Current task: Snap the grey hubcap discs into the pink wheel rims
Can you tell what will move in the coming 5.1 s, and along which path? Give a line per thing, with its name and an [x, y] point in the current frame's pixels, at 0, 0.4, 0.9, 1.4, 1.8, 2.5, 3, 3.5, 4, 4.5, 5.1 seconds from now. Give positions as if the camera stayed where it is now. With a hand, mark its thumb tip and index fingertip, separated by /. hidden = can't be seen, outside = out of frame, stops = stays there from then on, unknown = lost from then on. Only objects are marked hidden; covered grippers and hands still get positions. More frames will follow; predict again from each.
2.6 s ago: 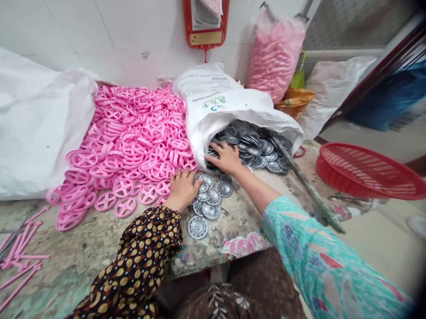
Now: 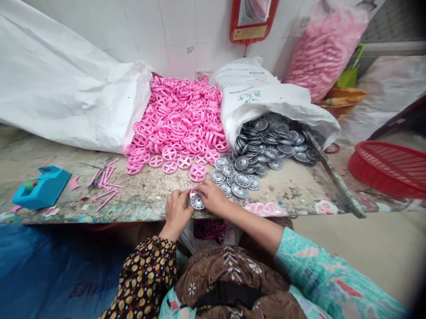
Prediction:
pink wheel rim: [194, 192] [195, 194] [196, 193] [196, 192] [195, 195] [195, 192] [200, 193] [198, 190] [204, 215] hidden hidden
grey hubcap disc: [198, 202] [199, 204] [200, 204] [200, 203] [197, 191] [195, 197] [201, 199] [199, 195] [205, 220] hidden hidden
pink wheel rim: [198, 173] [198, 173] [198, 173] [198, 173] [198, 173] [198, 173] [198, 173] [198, 173] [198, 173] [198, 172] [198, 186]
left hand: [191, 204]/[190, 191] [194, 203]/[190, 190] [192, 202]/[190, 189] [190, 203]/[189, 189] [195, 201]/[190, 190] [196, 203]/[190, 193] [197, 199]/[197, 194] [195, 193]/[199, 187] [202, 212]/[205, 207] [194, 176]/[197, 173] [195, 183]/[195, 183]
right hand: [197, 194]/[193, 193] [194, 203]/[194, 195] [195, 203]/[198, 198] [199, 196]/[199, 197] [197, 182]/[198, 184] [196, 193]/[195, 189] [201, 194]/[202, 192] [204, 193]/[204, 180] [206, 213]/[203, 212] [223, 183]/[221, 180] [213, 189]/[203, 180]

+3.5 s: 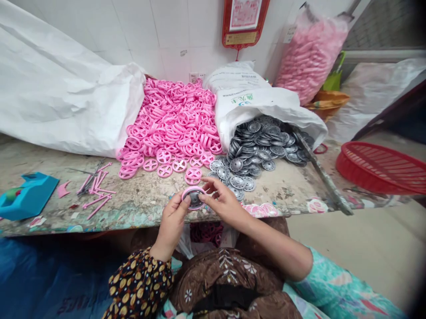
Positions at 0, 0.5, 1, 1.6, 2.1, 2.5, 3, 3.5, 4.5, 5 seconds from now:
pink wheel rim: [193, 194] [200, 219] hidden hidden hidden hidden hidden hidden hidden hidden
grey hubcap disc: [194, 199] [201, 224] hidden hidden hidden hidden hidden hidden hidden hidden
pink wheel rim: [193, 175] [193, 175] [193, 175] [193, 190] [199, 197] [203, 206] [208, 214] [197, 208] [204, 231] hidden
grey hubcap disc: hidden hidden hidden [197, 185] [200, 197] [203, 209] [209, 217] [197, 209] [203, 232] hidden
left hand: [190, 197]/[194, 191] [197, 216]/[200, 211] [189, 180]/[192, 177] [190, 187]/[190, 186] [196, 196]/[194, 191] [214, 215]/[202, 203] [209, 209]/[209, 206] [197, 203]/[197, 200] [206, 234]/[203, 226] [200, 230]/[201, 226]
right hand: [199, 197]/[199, 184] [202, 216]/[199, 216] [218, 186]/[216, 183] [208, 193]/[198, 183] [207, 194]/[202, 181] [206, 205]/[204, 202] [209, 210]/[211, 207] [208, 221]/[202, 207] [205, 228]/[202, 225] [215, 201]/[210, 198]

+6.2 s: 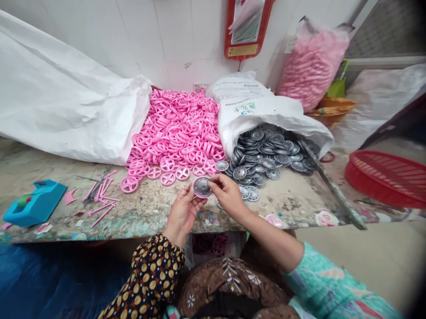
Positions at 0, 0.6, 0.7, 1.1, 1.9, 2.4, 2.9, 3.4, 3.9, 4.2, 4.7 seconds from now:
pink wheel rim: [201, 190] [208, 197] [208, 199] [207, 221] hidden hidden hidden hidden hidden hidden hidden
grey hubcap disc: [203, 187] [209, 203] [209, 204] [207, 225] hidden hidden hidden hidden hidden hidden hidden
pink wheel rim: [168, 178] [168, 178] [168, 178] [168, 178] [185, 189] [197, 190] [204, 197] [206, 197] [207, 214] [215, 252] hidden
grey hubcap disc: hidden hidden hidden hidden hidden [199, 188] [205, 200] [208, 197] [208, 221] hidden hidden
grey hubcap disc: hidden hidden hidden hidden hidden [211, 225] [211, 225] [211, 225] [211, 225] [208, 219] [212, 203]
left hand: [195, 188]/[194, 184] [207, 196]/[201, 192] [209, 198]/[201, 195] [207, 219]/[202, 216] [180, 188]/[180, 188] [199, 188]/[195, 185] [208, 201]/[205, 195] [208, 208]/[202, 197] [204, 217]/[210, 211] [193, 232]/[193, 218] [187, 181]/[189, 182]
right hand: [211, 182]/[210, 183] [209, 199]/[206, 190] [209, 200]/[206, 194] [208, 220]/[207, 217] [219, 196]/[214, 194] [205, 185]/[201, 177] [208, 198]/[208, 192] [211, 203]/[217, 198] [209, 217]/[203, 213] [212, 235]/[211, 224] [216, 206]/[213, 206]

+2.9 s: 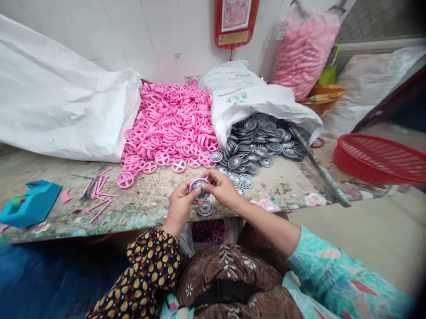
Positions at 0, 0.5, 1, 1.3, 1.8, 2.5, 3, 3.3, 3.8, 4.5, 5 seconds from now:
pink wheel rim: [198, 186] [200, 186] [201, 201] [212, 236] hidden hidden hidden hidden hidden hidden hidden
grey hubcap disc: [200, 189] [202, 186] [202, 207] hidden hidden hidden hidden hidden hidden hidden hidden
pink wheel rim: [178, 165] [178, 165] [178, 165] [178, 165] [182, 167] [193, 191] [199, 226] hidden hidden hidden hidden
grey hubcap disc: [204, 207] [204, 207] [204, 207] [204, 207] [207, 192] [195, 195] [200, 230] hidden hidden hidden hidden
pink wheel rim: hidden hidden [194, 161] [194, 161] [194, 161] [194, 161] [194, 161] [194, 161] [194, 168] [187, 184] [193, 200]
grey hubcap disc: hidden hidden hidden hidden hidden [216, 156] [216, 156] [216, 156] [218, 156] [189, 183] [195, 204]
left hand: [202, 189]/[199, 184] [202, 196]/[197, 186] [198, 204]/[205, 199] [189, 220]/[190, 208] [182, 173]/[184, 174] [195, 202]/[191, 190] [198, 229]/[199, 226] [187, 205]/[191, 202] [194, 175]/[194, 176] [193, 192]/[187, 179] [194, 209]/[194, 206]
right hand: [202, 187]/[202, 181] [204, 190]/[210, 186] [203, 203]/[197, 200] [208, 221]/[206, 212] [211, 195]/[209, 195] [196, 194]/[194, 188] [201, 226]/[199, 224] [204, 195]/[201, 191] [216, 162]/[213, 161] [190, 178]/[191, 177] [196, 199]/[197, 200]

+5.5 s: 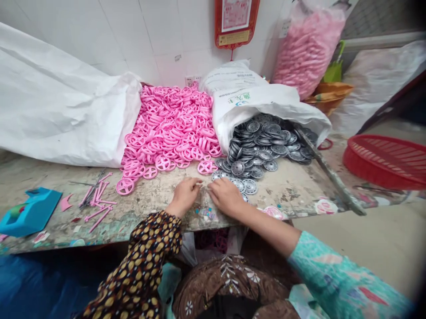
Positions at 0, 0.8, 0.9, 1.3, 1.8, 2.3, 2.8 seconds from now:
pink wheel rim: [206, 167] [194, 172] [192, 179] [187, 195] [186, 191] [198, 193] [202, 217]
grey hubcap disc: hidden [210, 188] [210, 195] [209, 192] [209, 186] [198, 193] [204, 220]
left hand: [200, 186]/[203, 182] [194, 176]/[194, 177] [190, 177]/[186, 179] [179, 194]/[179, 191] [180, 190]/[180, 190] [191, 191]/[190, 191] [194, 210]/[192, 198]
right hand: [208, 194]/[209, 193] [212, 194]/[207, 187] [210, 202]/[209, 197] [209, 197]/[205, 187] [206, 188]/[207, 182] [197, 194]/[197, 186] [205, 222]/[198, 208]

